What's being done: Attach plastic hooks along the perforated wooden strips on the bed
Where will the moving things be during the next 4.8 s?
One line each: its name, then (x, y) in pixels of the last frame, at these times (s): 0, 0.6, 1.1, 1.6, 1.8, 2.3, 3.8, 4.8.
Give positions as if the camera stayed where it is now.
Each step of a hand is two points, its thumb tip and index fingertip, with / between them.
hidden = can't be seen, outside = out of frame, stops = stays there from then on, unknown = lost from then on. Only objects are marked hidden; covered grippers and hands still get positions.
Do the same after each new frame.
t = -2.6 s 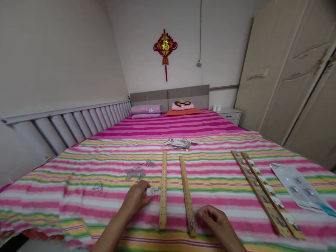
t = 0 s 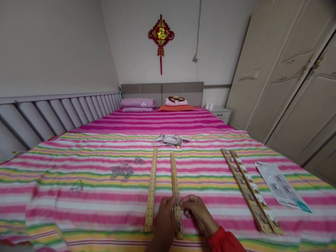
clear plastic adhesive hook: hidden hidden hidden hidden hidden (129, 165) (182, 219) (178, 190)
left hand: (172, 208)/(179, 198) (174, 206)/(181, 199) (165, 193)/(166, 183) (129, 175)/(129, 171) (127, 171)/(128, 166) (128, 164)/(131, 162) (172, 219)/(179, 228) (170, 190)/(173, 185)
right hand: (182, 203)/(183, 204) (177, 192)/(184, 200) (179, 186)/(184, 199) (179, 188)/(185, 200) (179, 188)/(186, 200) (180, 188)/(186, 199) (183, 194)/(180, 205) (183, 185)/(186, 190)

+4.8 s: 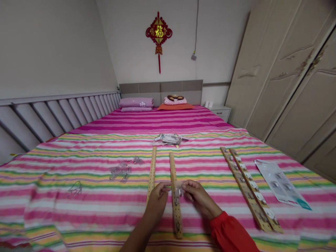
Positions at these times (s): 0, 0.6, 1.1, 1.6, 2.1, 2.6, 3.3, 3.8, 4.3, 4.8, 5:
clear plastic adhesive hook: hidden hidden hidden hidden hidden hidden (131, 161) (138, 161) (162, 187) (167, 195) (169, 199)
left hand: (168, 190)/(172, 185) (169, 192)/(174, 182) (171, 191)/(176, 183) (172, 192)/(176, 185) (167, 187)/(169, 177) (130, 160)/(132, 160) (130, 160)/(132, 163) (135, 164)/(135, 166) (157, 189)/(152, 189) (160, 194)/(155, 196) (163, 197)/(159, 199)
right hand: (182, 185)/(185, 190) (177, 178)/(180, 182) (176, 178)/(180, 183) (176, 179)/(180, 185) (177, 175)/(182, 185) (180, 174)/(182, 185) (180, 174)/(183, 185) (181, 173)/(182, 184) (180, 178)/(182, 185) (178, 196)/(176, 194) (179, 199)/(176, 201)

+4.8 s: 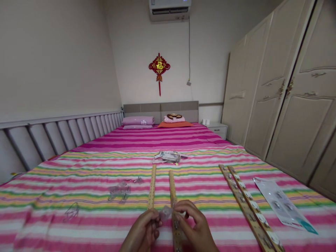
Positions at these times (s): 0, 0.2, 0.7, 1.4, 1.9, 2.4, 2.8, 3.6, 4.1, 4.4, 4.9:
clear plastic adhesive hook: (166, 213) (168, 217) (176, 204) (174, 191) stops
clear plastic adhesive hook: hidden hidden hidden hidden hidden hidden hidden hidden (139, 177) (137, 174) (135, 185)
clear plastic adhesive hook: hidden hidden hidden hidden hidden hidden hidden hidden hidden (134, 176) (132, 185)
left hand: (159, 212)/(155, 215) (163, 216)/(158, 219) (168, 202)/(167, 212) (166, 199)/(170, 191) (168, 199)/(174, 192) (173, 196)/(175, 194) (172, 197)/(175, 193) (138, 187)/(138, 182) (137, 180)/(139, 182) (132, 173)/(132, 176) (129, 186)/(128, 185)
right hand: (177, 213)/(174, 211) (178, 218)/(174, 219) (180, 203)/(181, 206) (176, 191)/(178, 192) (176, 192)/(179, 193) (176, 192)/(178, 195) (175, 190)/(174, 188) (178, 189)/(179, 194) stops

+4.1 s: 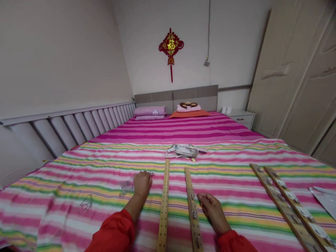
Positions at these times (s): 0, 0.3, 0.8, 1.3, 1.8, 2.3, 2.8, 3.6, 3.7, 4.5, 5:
clear plastic adhesive hook: (151, 174) (148, 170) (146, 185) (154, 200) (155, 202) (181, 210) (202, 193) (190, 182) stops
clear plastic adhesive hook: hidden (146, 171) (143, 184) (151, 199) (147, 198) (148, 202) (147, 205) (149, 201) stops
left hand: (149, 177)/(151, 178) (143, 169)/(144, 172) (139, 185)/(139, 185) (149, 201)/(149, 203) (139, 202)/(140, 203) (146, 205)/(149, 205) (144, 208)/(150, 201) (180, 189)/(187, 179) (179, 189)/(186, 179) (184, 186)/(189, 182) (185, 187)/(189, 185)
right hand: (198, 194)/(199, 198) (198, 194)/(199, 198) (198, 194)/(201, 200) (155, 213)/(157, 214) (163, 206)/(165, 214) (186, 215)/(188, 223) (206, 197)/(209, 203) (193, 182)/(198, 189) stops

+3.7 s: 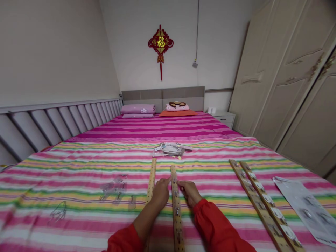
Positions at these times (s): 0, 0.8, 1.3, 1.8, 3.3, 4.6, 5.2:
clear plastic adhesive hook: (132, 202) (132, 202) (132, 202) (132, 202) (128, 213) (173, 200) (175, 170)
right hand: (177, 180)/(182, 186) (176, 180)/(182, 185) (176, 181)/(182, 186) (179, 180)/(182, 187) (179, 215)/(183, 229) (175, 198)/(181, 202) (176, 164)/(175, 166)

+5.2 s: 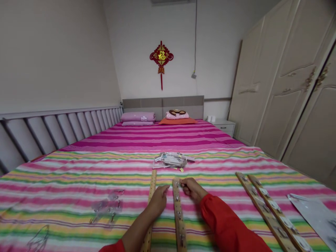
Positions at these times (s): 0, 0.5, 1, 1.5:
left hand: (167, 190)/(170, 186) (167, 193)/(173, 180) (175, 188)/(176, 182) (174, 190)/(175, 182)
right hand: (178, 178)/(177, 179) (176, 178)/(176, 179) (175, 178)/(176, 183) (175, 179)/(181, 185)

